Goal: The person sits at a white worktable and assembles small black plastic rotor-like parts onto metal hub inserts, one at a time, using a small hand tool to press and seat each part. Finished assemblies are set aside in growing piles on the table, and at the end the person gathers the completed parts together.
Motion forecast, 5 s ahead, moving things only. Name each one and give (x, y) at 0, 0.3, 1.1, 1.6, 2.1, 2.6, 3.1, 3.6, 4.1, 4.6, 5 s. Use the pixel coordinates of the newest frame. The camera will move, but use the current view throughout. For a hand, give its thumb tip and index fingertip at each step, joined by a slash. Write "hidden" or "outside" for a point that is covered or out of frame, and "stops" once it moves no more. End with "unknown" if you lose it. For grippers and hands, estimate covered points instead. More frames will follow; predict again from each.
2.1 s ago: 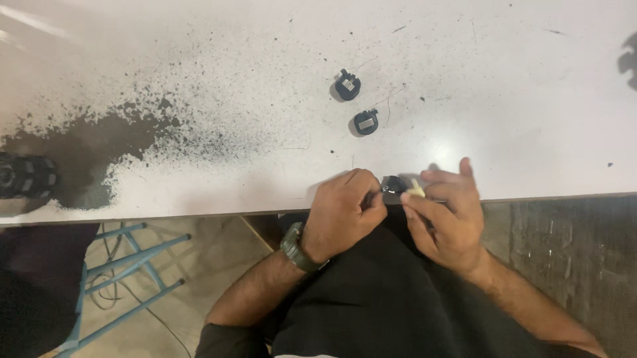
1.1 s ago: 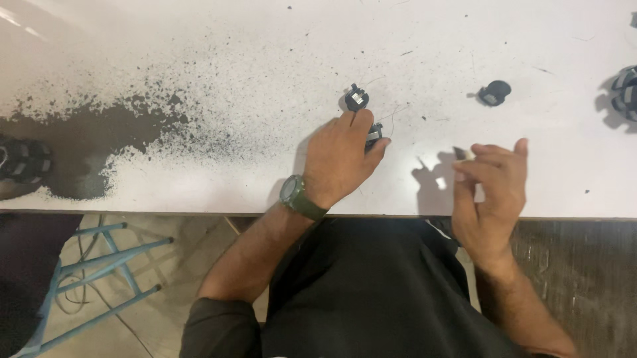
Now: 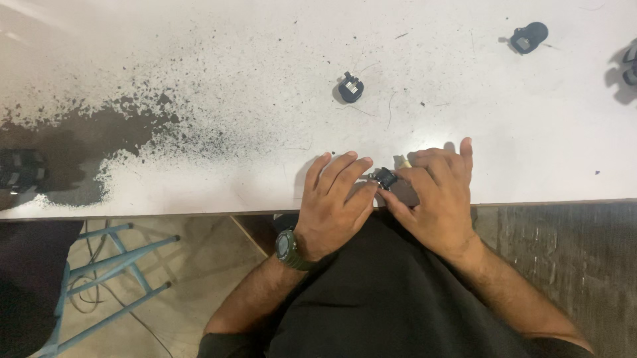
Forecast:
small cream-handled blade tool: (404, 162) (401, 200) (399, 202) (398, 200) (420, 165) (400, 165) (392, 172) (399, 169) (402, 166) (396, 207) (398, 209)
small black coil bobbin: (385, 178) (385, 179) (386, 179) (386, 177) (385, 177) (383, 181) (379, 192) (384, 186) stops
left hand: (373, 195)/(373, 185) (371, 195)/(371, 185) (375, 191)/(372, 185) (373, 191)/(372, 183) (366, 189)/(362, 167) (365, 189)/(364, 182) (366, 189)/(368, 179) (379, 186)/(376, 179) (362, 190)/(359, 181) (369, 192)/(365, 187) (373, 193)/(369, 188)
right hand: (388, 195)/(401, 175) (397, 202)/(402, 194) (392, 200)/(396, 194) (397, 198)/(398, 201) (409, 186)/(409, 172) (386, 197)/(395, 177) (384, 205)/(386, 183) (385, 200)/(392, 182) (386, 203)/(392, 176) (388, 208)/(395, 198) (392, 207)/(396, 201)

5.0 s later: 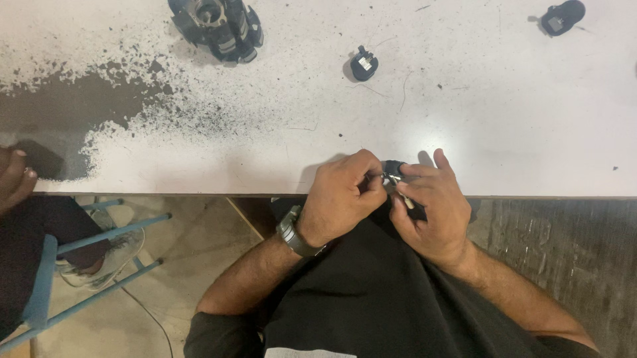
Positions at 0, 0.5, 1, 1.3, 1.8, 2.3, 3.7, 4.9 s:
small cream-handled blade tool: (403, 197) (405, 200) (437, 173) (439, 133) (404, 143) (421, 173) (400, 188) (401, 148)
small black coil bobbin: (392, 171) (393, 170) (415, 146) (540, 20) stops
small black coil bobbin: (363, 65) (363, 65) (363, 65) (362, 60) (388, 158) (393, 161) (390, 162) (388, 164)
left hand: (379, 180)/(374, 174) (379, 178)/(377, 176) (378, 155)/(371, 144) (379, 76)/(354, 57) (392, 168)/(384, 150) (381, 181)/(378, 171) (379, 176)/(379, 166) (368, 178)/(373, 171)
right hand: (396, 194)/(402, 189) (398, 193)/(404, 189) (422, 164)/(427, 157) (447, 151)/(438, 145) (391, 175)/(399, 149) (407, 181)/(410, 178) (399, 186)/(402, 189) (384, 181)/(393, 160)

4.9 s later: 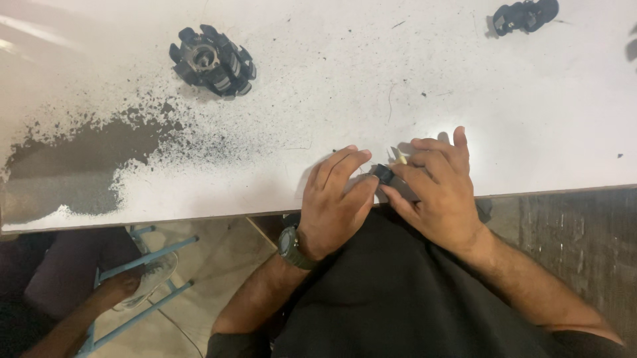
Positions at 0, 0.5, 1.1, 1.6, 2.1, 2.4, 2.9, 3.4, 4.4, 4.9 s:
small cream-handled blade tool: (399, 156) (399, 156) (408, 198) (522, 39) (418, 16) (339, 235) (442, 146) (440, 151) (411, 182) (409, 180)
small black coil bobbin: (381, 174) (381, 175) (388, 180) (490, 53) outside outside outside hidden hidden hidden
black stator with metal hub: (203, 57) (203, 57) (203, 57) (203, 57) (203, 57) (210, 53) (279, 104) (373, 170) (378, 172) (380, 170)
black stator with metal hub: (217, 66) (217, 66) (217, 66) (217, 66) (217, 66) (223, 65) (288, 115) (282, 116) stops
black stator with metal hub: (230, 75) (230, 75) (230, 75) (230, 75) (230, 75) (234, 76) (292, 127) (279, 125) stops
left hand: (370, 188)/(372, 181) (361, 179)/(360, 178) (382, 190)/(375, 188) (376, 183)/(372, 179) (211, 166)/(180, 148) (168, 28)/(169, 5) (316, 135)/(286, 41) (401, 199)/(383, 116) (380, 179)/(375, 170) (378, 169)/(374, 162)
right hand: (386, 189)/(392, 168) (390, 191)/(396, 169) (401, 194)/(405, 190) (512, 42)/(527, 15) (418, 13)/outside (348, 237)/(334, 229) (450, 153)/(450, 135) (447, 163)/(458, 145) (399, 177)/(402, 167) (402, 181)/(407, 170)

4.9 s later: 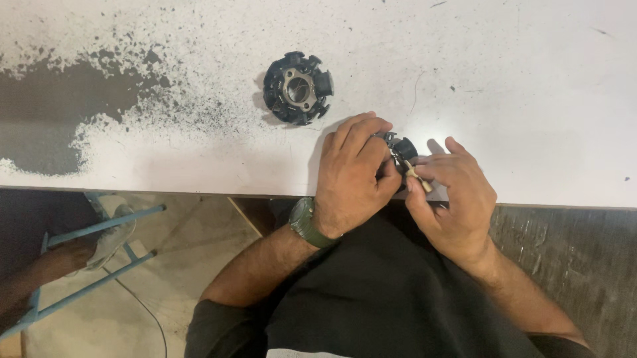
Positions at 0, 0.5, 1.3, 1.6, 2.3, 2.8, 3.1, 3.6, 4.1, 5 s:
small cream-handled blade tool: (418, 177) (416, 179) (415, 166) (407, 179) (407, 179) (516, 116) (488, 154) (416, 165) (416, 174) (408, 176)
black stator with metal hub: (386, 162) (385, 164) (389, 166) (390, 169) (389, 169) (487, 110) stops
black stator with metal hub: (298, 88) (298, 88) (298, 88) (298, 88) (298, 88) (299, 88) (332, 111) (378, 163) stops
left hand: (385, 161)/(383, 154) (384, 157)/(382, 150) (379, 161)/(381, 148) (371, 157)/(372, 146) (370, 165)/(368, 159) (344, 129)/(286, 49) (365, 145)/(323, 55) (382, 153)/(372, 145) (381, 170)/(378, 147) (382, 164)/(377, 159)
right hand: (409, 177)/(419, 166) (408, 174)/(414, 168) (403, 164)/(408, 152) (396, 175)/(404, 168) (398, 168)/(405, 166) (507, 118)/(520, 112) (480, 153)/(498, 148) (407, 160)/(412, 151) (405, 170)/(412, 160) (401, 174)/(405, 164)

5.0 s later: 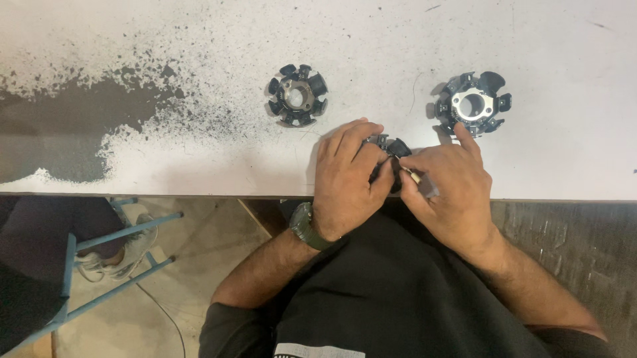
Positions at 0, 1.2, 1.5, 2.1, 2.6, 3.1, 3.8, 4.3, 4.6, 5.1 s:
small cream-handled blade tool: (411, 175) (417, 165) (415, 178) (409, 180) (409, 180) (474, 127) (403, 171) (401, 167) (402, 168) (394, 163)
black stator with metal hub: (381, 165) (377, 167) (384, 170) (384, 172) (384, 173) (457, 132) (502, 101) stops
black stator with metal hub: (297, 95) (297, 95) (297, 95) (297, 95) (297, 95) (295, 99) (366, 160) stops
left hand: (385, 164)/(380, 160) (373, 165)/(378, 155) (375, 155)/(376, 145) (368, 170)/(369, 160) (373, 172)/(372, 164) (330, 122)/(282, 43) (375, 166)/(369, 151) (370, 165)/(370, 156) (375, 160)/(371, 154) (367, 157)/(365, 155)
right hand: (405, 174)/(408, 164) (409, 160)/(412, 152) (403, 172)/(407, 165) (400, 173)/(403, 169) (403, 171)/(403, 169) (467, 130)/(476, 126) (395, 167)/(399, 160) (392, 167)/(394, 156) (392, 166)/(395, 155) (393, 168)/(391, 160)

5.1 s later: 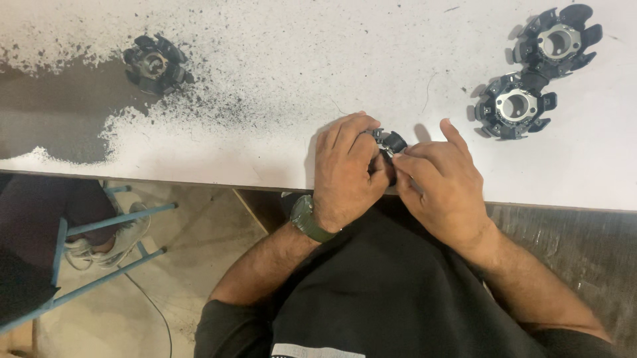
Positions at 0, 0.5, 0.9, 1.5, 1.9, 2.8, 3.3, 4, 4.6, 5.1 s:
small cream-handled blade tool: (402, 162) (417, 162) (413, 160) (413, 164) (402, 171) (439, 142) (537, 108) (499, 155) (420, 181) (412, 175)
black stator with metal hub: (379, 157) (378, 158) (375, 161) (380, 164) (381, 165) (427, 149) (512, 110) (539, 95) stops
black stator with metal hub: (155, 65) (155, 65) (155, 65) (155, 65) (155, 65) (155, 65) (227, 76) (392, 160) (389, 166) (383, 161)
left hand: (375, 155)/(373, 153) (374, 147)/(372, 137) (373, 154)/(372, 135) (375, 150)/(374, 136) (369, 158)/(369, 147) (352, 147)/(351, 139) (267, 126)/(186, 46) (409, 196)/(422, 161) (390, 168)/(392, 156) (389, 162)/(386, 155)
right hand: (400, 167)/(400, 159) (409, 161)/(413, 151) (402, 158)/(407, 149) (402, 161)/(406, 150) (395, 170)/(397, 161) (438, 149)/(442, 146) (533, 122)/(542, 117) (494, 154)/(512, 150) (408, 180)/(415, 169) (405, 175)/(408, 163)

